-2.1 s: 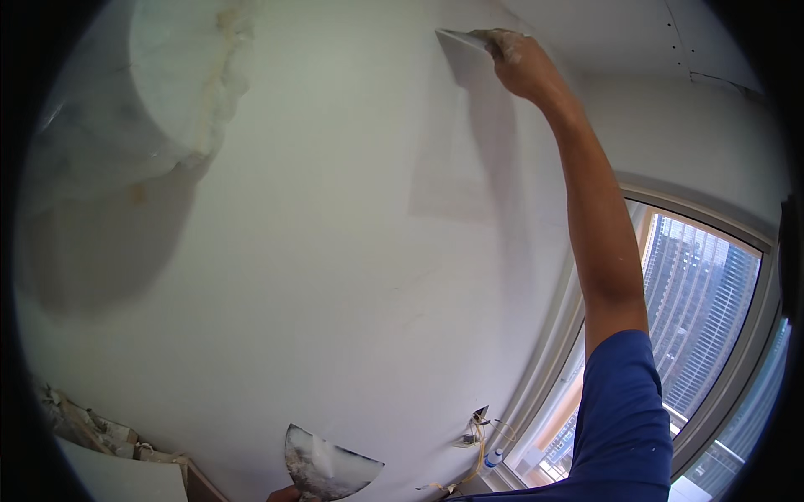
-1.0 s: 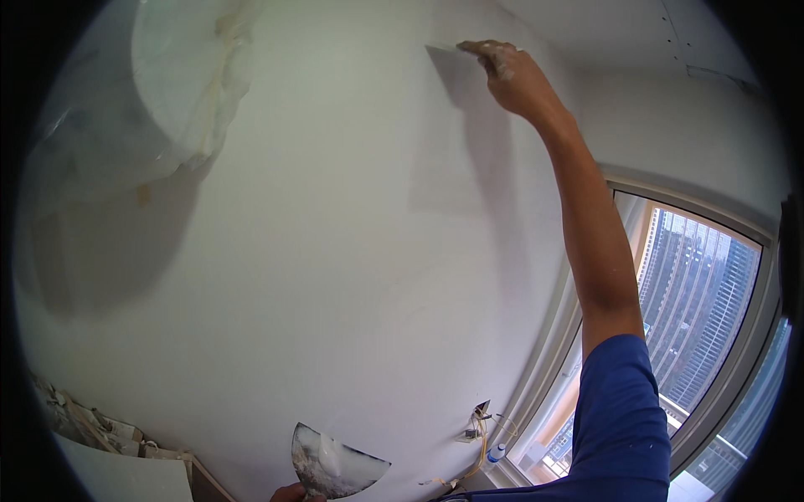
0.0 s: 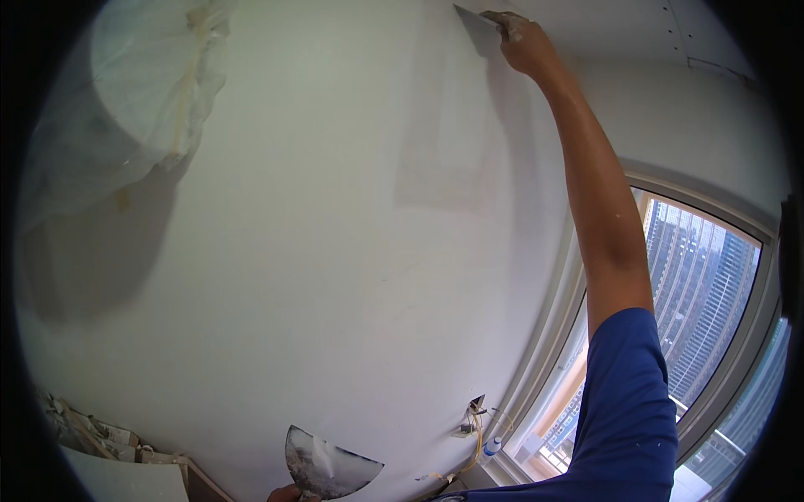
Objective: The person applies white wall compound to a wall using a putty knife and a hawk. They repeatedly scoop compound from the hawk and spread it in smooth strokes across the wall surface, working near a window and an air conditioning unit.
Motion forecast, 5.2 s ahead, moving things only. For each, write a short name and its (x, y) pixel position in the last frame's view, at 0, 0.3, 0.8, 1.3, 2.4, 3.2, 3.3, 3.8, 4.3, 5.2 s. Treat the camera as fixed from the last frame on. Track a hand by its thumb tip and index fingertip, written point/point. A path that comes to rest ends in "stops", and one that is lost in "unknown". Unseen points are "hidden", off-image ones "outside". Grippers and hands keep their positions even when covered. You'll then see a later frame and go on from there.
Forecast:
flat rectangular metal scraper: (481, 18) (496, 73) (365, 459) (403, 451) (523, 6) (506, 14) (510, 14) (530, 13) (504, 18) (492, 38)
left hand: (314, 493)/outside (312, 492)/outside (314, 498)/outside (327, 499)/(336, 501) (310, 479)/outside stops
right hand: (504, 24)/(488, 10) (529, 93)/(507, 70) (403, 452)/(364, 454) (427, 452)/(399, 452) (535, 17)/outside (514, 12)/outside (517, 13)/outside (537, 24)/(520, 4) (517, 14)/outside (516, 0)/outside

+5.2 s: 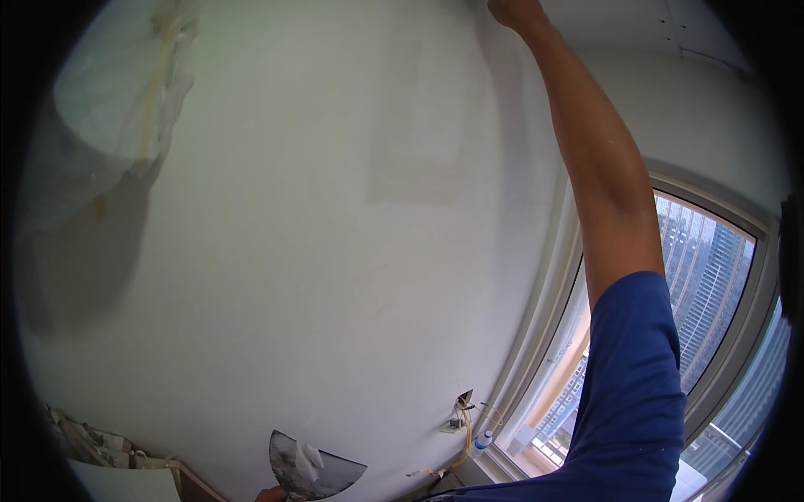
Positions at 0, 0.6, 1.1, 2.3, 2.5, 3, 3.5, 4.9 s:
wide putty knife with handle: (309, 469) (309, 471) (311, 467) (307, 468) (313, 472) (284, 481) (303, 478) (290, 473)
flat rectangular metal scraper: (477, 30) (465, 48) (511, 22) (496, 238) (370, 433) (344, 478) (355, 472) (367, 473)
left hand: (300, 495)/outside (301, 496)/outside (300, 494)/outside (297, 490)/outside (298, 494)/outside outside/(287, 499) (281, 501)/(287, 479) (282, 500)/(282, 482)
right hand: outside (498, 63)/(469, 38) (532, 38)/(514, 16) (489, 257)/(486, 226) (376, 440)/(364, 427) (354, 483)/(342, 467) (365, 472)/(349, 464) (377, 482)/(361, 462)

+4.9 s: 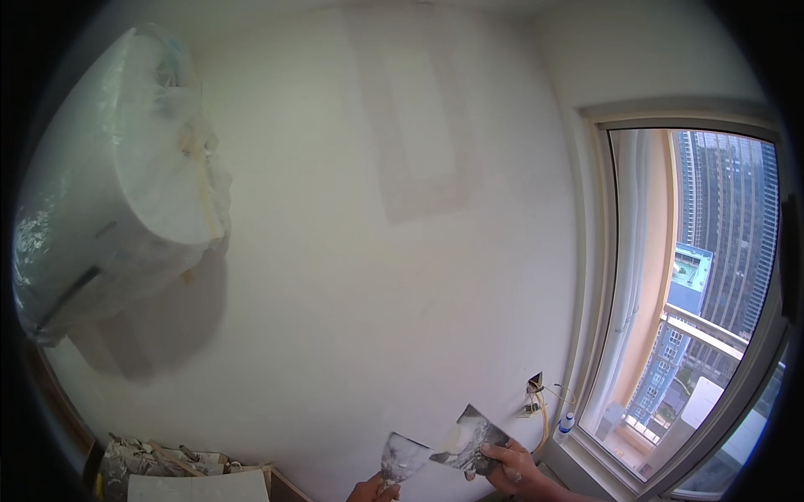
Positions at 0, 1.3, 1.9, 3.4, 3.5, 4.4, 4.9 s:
wide putty knife with handle: (401, 459) (396, 456) (382, 458) (393, 467) stops
flat rectangular metal scraper: (472, 442) (443, 432) (470, 224) hidden hidden hidden (326, 35)
left hand: (393, 486)/(394, 469) (391, 482)/(395, 486) (374, 479)/(379, 494) (384, 490)/outside stops
right hand: (482, 449)/(467, 433) (466, 441)/(434, 437) (473, 231)/(467, 215) (296, 17)/(305, 17) (305, 11)/(315, 12) (366, 4)/(376, 5) (311, 7)/(313, 9)

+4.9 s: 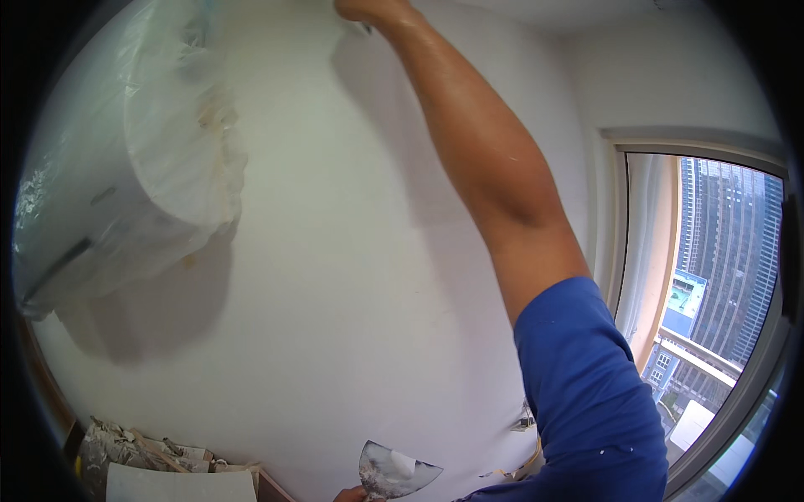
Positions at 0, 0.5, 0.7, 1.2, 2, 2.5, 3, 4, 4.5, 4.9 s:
wide putty knife with handle: (392, 473) (388, 470) (389, 470) (383, 466) (395, 478) (366, 467) (375, 467) (372, 465) (372, 456) (389, 469)
flat rectangular metal scraper: (366, 25) (493, 11) (485, 8) (547, 229) (451, 464) (486, 199) (479, 159) (463, 85) (451, 438) (417, 450)
left hand: (384, 497)/outside (380, 493)/outside (380, 493)/outside (374, 494)/(378, 494) (388, 499)/(386, 498) (369, 496)/(373, 490) (377, 492)/(377, 480) (379, 492)/(381, 488) (382, 488)/(383, 491) (379, 493)/(378, 464)
right hand: outside (497, 12)/(480, 2) (488, 8)/outside (546, 239)/(536, 220) (460, 460)/(451, 459) (494, 207)/(466, 178) outside (490, 111)/(472, 83) (466, 438)/(455, 436) (446, 451)/(430, 454)

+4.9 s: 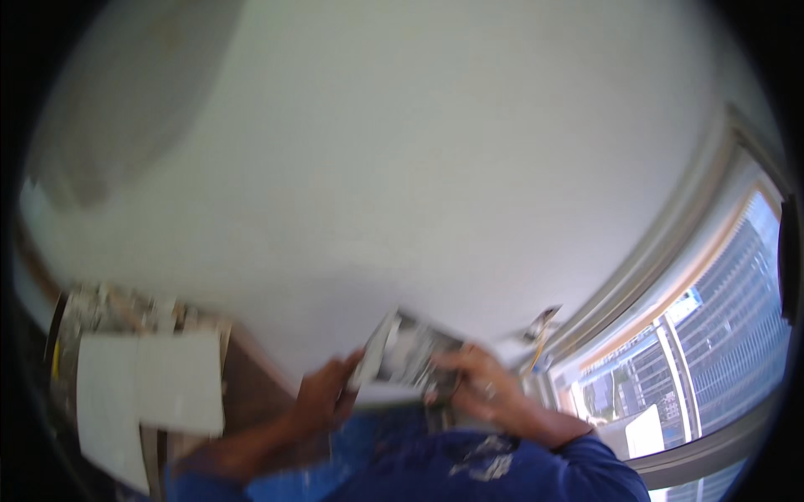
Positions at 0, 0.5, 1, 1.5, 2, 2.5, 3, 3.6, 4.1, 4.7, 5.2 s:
wide putty knife with handle: (369, 359) (389, 325) (398, 330) (396, 329) (395, 330) (396, 331) (397, 332) (395, 332) (397, 332) (419, 314) (411, 309)
flat rectangular metal scraper: (416, 354) (618, 28) hidden hidden hidden outside hidden outside (553, 42) (475, 301) (489, 297)
left hand: (352, 386)/(359, 351) (370, 362)/(372, 365) (379, 359)/(371, 374) (378, 361)/(370, 379) (377, 359)/(369, 378) (378, 362)/(370, 377) (378, 361)/(370, 379) (376, 363)/(366, 381) (376, 360)/(368, 379) (391, 347)/(402, 353) (397, 346)/(395, 359)
right hand: (451, 366)/(430, 362) (635, 59)/(625, 26) unknown

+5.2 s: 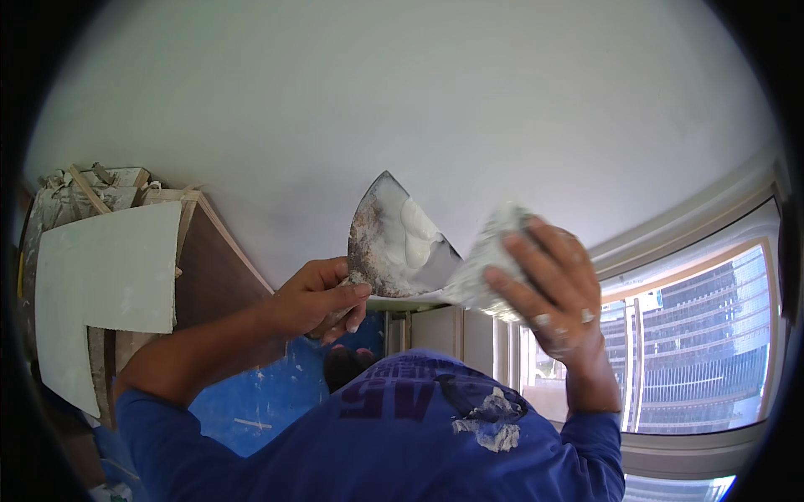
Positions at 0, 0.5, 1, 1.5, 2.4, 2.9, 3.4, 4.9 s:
wide putty knife with handle: (393, 245) (351, 193) (374, 209) (377, 212) (370, 214) (374, 214) (373, 214) (384, 218)
flat rectangular metal scraper: (494, 264) (521, 219) hidden hidden hidden hidden hidden hidden
left hand: (366, 286)/(360, 300) (333, 245)/(345, 246) (350, 241)/(337, 272) (353, 236)/(338, 271) (344, 241)/(332, 274) (347, 242)/(333, 272) (346, 244)/(330, 271) (353, 251)/(334, 279)
right hand: (511, 287)/(497, 260) (550, 244)/(522, 206) unknown

